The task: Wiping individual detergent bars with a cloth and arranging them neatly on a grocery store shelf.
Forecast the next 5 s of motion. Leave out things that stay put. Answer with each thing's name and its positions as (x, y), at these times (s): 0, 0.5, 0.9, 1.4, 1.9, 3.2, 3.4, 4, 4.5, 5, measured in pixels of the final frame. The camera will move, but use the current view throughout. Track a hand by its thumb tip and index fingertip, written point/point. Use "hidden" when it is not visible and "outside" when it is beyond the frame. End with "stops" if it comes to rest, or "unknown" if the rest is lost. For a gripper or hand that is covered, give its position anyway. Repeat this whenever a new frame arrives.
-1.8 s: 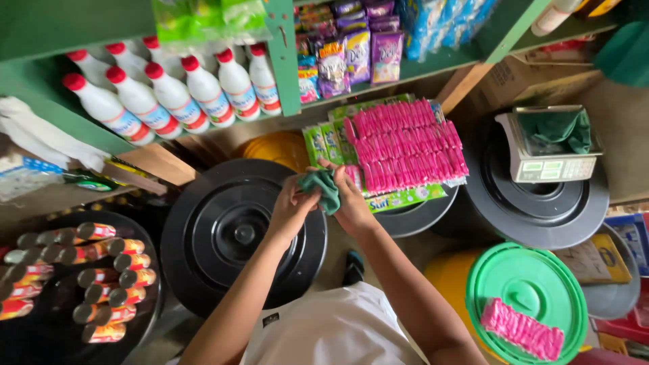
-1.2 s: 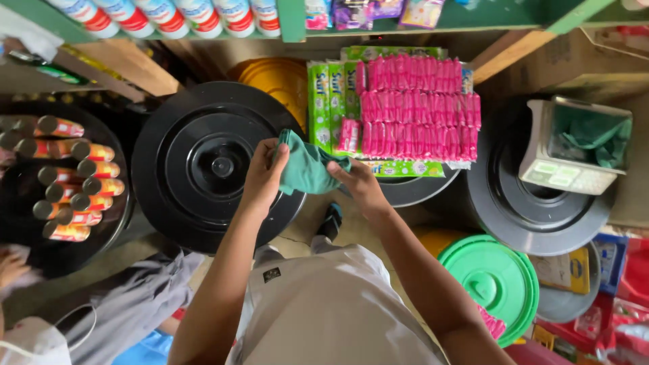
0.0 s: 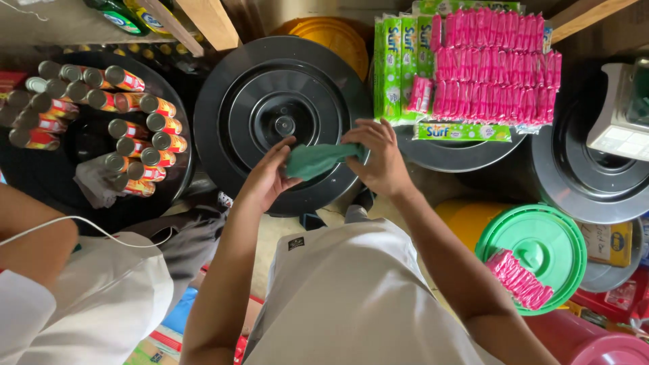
dark green cloth: (319, 159) (344, 154) (361, 156) (405, 144) (458, 114) (454, 131) (485, 155) (509, 158) (494, 141) (406, 159)
green Surf detergent bar: (461, 132) (461, 132) (461, 132) (461, 132) (461, 132) (461, 132) (461, 132) (468, 141) (448, 156) (417, 111)
left hand: (284, 147)/(292, 138) (288, 153)/(332, 135) (324, 148)/(342, 148) (382, 155)/(384, 132) (448, 114)/(437, 103) (448, 139)/(443, 124) (429, 149)/(424, 138) (464, 134)/(457, 134) (482, 119)/(504, 107) (411, 97)/(435, 75)
right hand: (351, 160)/(347, 140) (365, 138)/(362, 114) (393, 172)/(398, 133) (445, 137)/(441, 115) (484, 102)/(486, 93) (468, 112)/(453, 114) (486, 123)/(485, 130) (513, 134)/(509, 133) (492, 114)/(481, 114) (404, 178)/(400, 165)

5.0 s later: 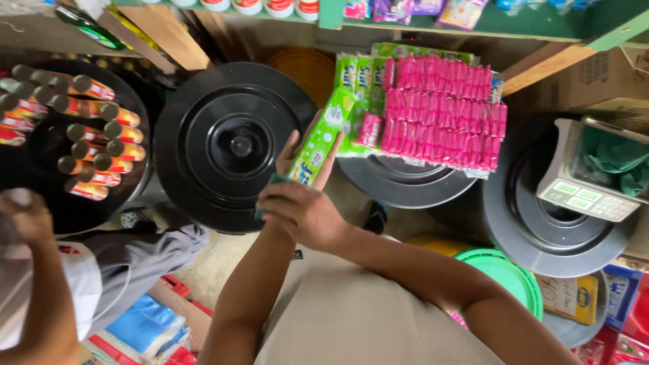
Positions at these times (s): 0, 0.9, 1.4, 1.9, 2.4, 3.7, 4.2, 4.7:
dark green cloth: (274, 193) (324, 88) (334, 123) (348, 107) (294, 95) (353, 87) (325, 87) (231, 142)
green Surf detergent bar: (318, 145) (287, 137) (367, 86) (363, 108) (252, 128) (211, 120) (214, 109) (243, 101)
left hand: (293, 133)/(322, 114) (277, 100)/(314, 89) (317, 77)/(358, 61) (311, 98)/(351, 83) (257, 133)/(293, 87) (238, 115)/(265, 80) (239, 99)/(261, 71) (245, 87)/(276, 60)
right hand: (270, 211)/(266, 197) (311, 81)/(314, 72) (329, 133)/(320, 116) (339, 120)/(333, 109) (277, 87)/(278, 77) (367, 61)/(352, 66) (338, 55)/(328, 57) (211, 167)/(212, 155)

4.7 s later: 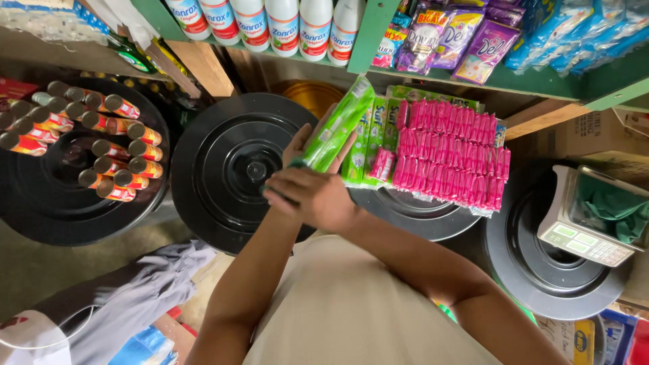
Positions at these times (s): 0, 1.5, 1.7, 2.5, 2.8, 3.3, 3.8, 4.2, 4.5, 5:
dark green cloth: (290, 174) (316, 129) (280, 181) (380, 96) (374, 110) (403, 65) (371, 69) (334, 119) (310, 240) (328, 209)
green Surf detergent bar: (327, 144) (312, 150) (319, 138) (290, 167) (292, 158) (278, 144) (271, 115) (247, 143) (259, 187) (248, 93)
left hand: (303, 127)/(333, 106) (295, 134)/(315, 118) (291, 128)/(320, 102) (271, 193)/(299, 126) (271, 183)/(300, 113) (247, 183)/(280, 90) (243, 134)/(302, 106) (270, 145)/(301, 142) (242, 139)/(257, 121) (220, 54)/outside
right hand: (270, 196)/(273, 185) (295, 151)/(294, 144) (254, 211)/(256, 200) (374, 55)/(362, 74) (349, 83)/(349, 84) outside/(384, 6) (335, 12)/(334, 5) (293, 127)/(288, 123) (291, 247)/(275, 239) (304, 205)/(296, 193)

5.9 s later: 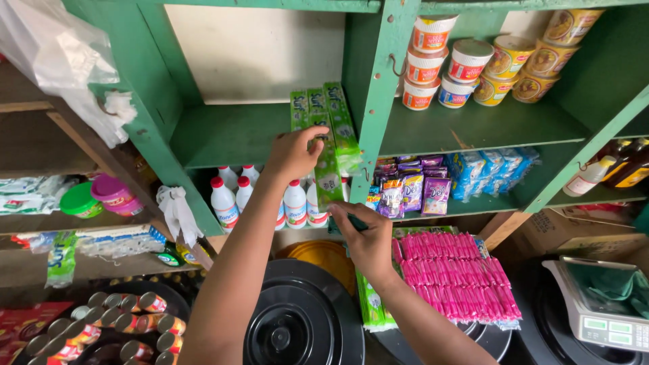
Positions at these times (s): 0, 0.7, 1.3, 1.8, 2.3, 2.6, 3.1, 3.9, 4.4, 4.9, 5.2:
dark green cloth: (357, 221) (335, 164) (356, 218) (441, 345) (465, 364) outside (419, 307) (309, 300) (352, 304) (429, 364) outside
green Surf detergent bar: (324, 152) (319, 129) (317, 124) (317, 124) (317, 124) (317, 124) (317, 124) (317, 124) (317, 124) hidden hidden
green Surf detergent bar: (370, 299) (370, 299) (370, 299) (370, 299) (364, 273) (373, 282) (377, 300) (286, 291) (324, 287) (386, 341) outside
left hand: (321, 144)/(327, 134) (323, 125)/(320, 106) (327, 140)/(329, 121) (352, 236)/(359, 212) (376, 308)/(359, 300) (381, 319)/(366, 308) (383, 349)/(372, 325) (274, 352)/(275, 316) (288, 359)/(290, 331) outside (321, 358)/(360, 326)
right hand: (335, 212)/(334, 203) (321, 154)/(322, 145) (346, 213)/(347, 204) (443, 318)/(436, 325) (459, 335)/(453, 341) (466, 338)/(459, 343) (407, 280)/(392, 286) (282, 274)/(280, 274) (335, 262)/(334, 271) (418, 308)/(410, 314) (397, 343)/(387, 349)

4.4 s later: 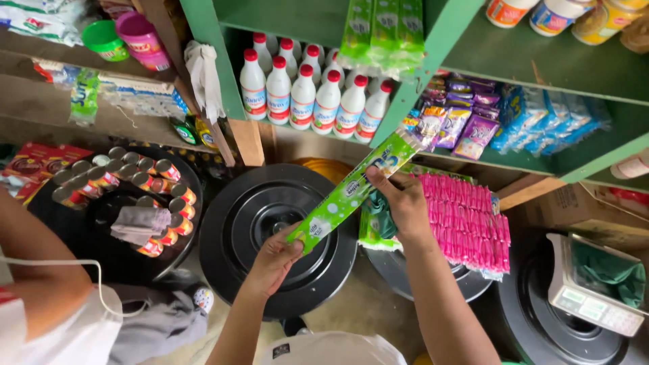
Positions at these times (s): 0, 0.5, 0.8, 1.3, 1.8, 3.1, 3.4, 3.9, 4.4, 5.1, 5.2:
dark green cloth: (380, 213) (436, 282) (412, 306) (355, 277) (235, 242) (339, 172) (299, 207) (319, 191) (365, 203) (325, 251) (327, 248)
green Surf detergent bar: (352, 193) (401, 254) (369, 297) (319, 267) (283, 208) (305, 223) (300, 213) (301, 212) (302, 208) (310, 204) (310, 200)
left hand: (301, 245)/(306, 224) (328, 300)/(331, 268) (336, 250)/(378, 235) (304, 218)/(353, 214) (275, 164)/(308, 157) (305, 172)/(339, 164) (294, 171)/(329, 161) (297, 170)/(333, 164) (306, 182)/(329, 158) (307, 169)/(310, 150) (297, 164)/(310, 151)
right hand: (375, 170)/(370, 179) (444, 233)/(433, 237) (411, 257)/(398, 260) (378, 244)/(356, 241) (221, 266)/(213, 257) (326, 157)/(332, 159) (288, 198)/(294, 197) (308, 182)/(315, 184) (373, 174)/(363, 179) (301, 223)/(302, 235) (309, 216)/(302, 226)

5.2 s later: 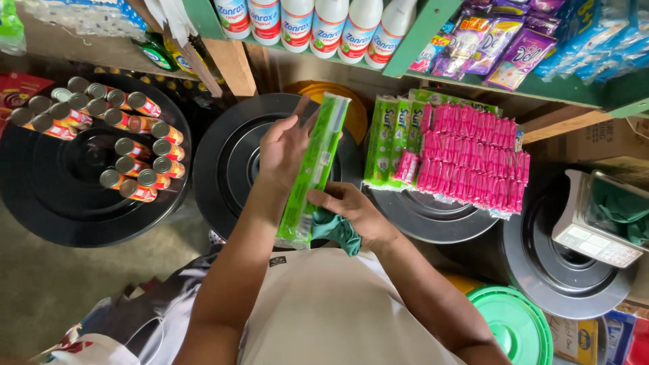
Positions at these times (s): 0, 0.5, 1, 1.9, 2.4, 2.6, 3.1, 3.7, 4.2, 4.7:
dark green cloth: (335, 229) (334, 232) (273, 208) (322, 141) (318, 157) (315, 158) (345, 157) (337, 240) (319, 243) (331, 172)
green Surf detergent bar: (313, 170) (301, 164) (312, 163) (300, 173) (298, 184) (296, 186) (290, 185) (294, 188) (280, 152) (310, 17)
left hand: (294, 120)/(310, 98) (282, 113)/(315, 91) (300, 127)/(327, 114) (294, 124)/(323, 105) (277, 131)/(320, 117) (265, 129)/(322, 115) (277, 140)/(312, 129) (285, 157)/(272, 149) (266, 129)/(254, 101) outside
right hand: (313, 193)/(304, 201) (307, 199)/(305, 214) (255, 217)/(264, 201) (305, 139)/(309, 127) (308, 136)/(308, 127) (296, 160)/(298, 150) (344, 130)/(346, 130) (307, 203)/(319, 229) (299, 215)/(290, 214) (316, 129)/(303, 118)

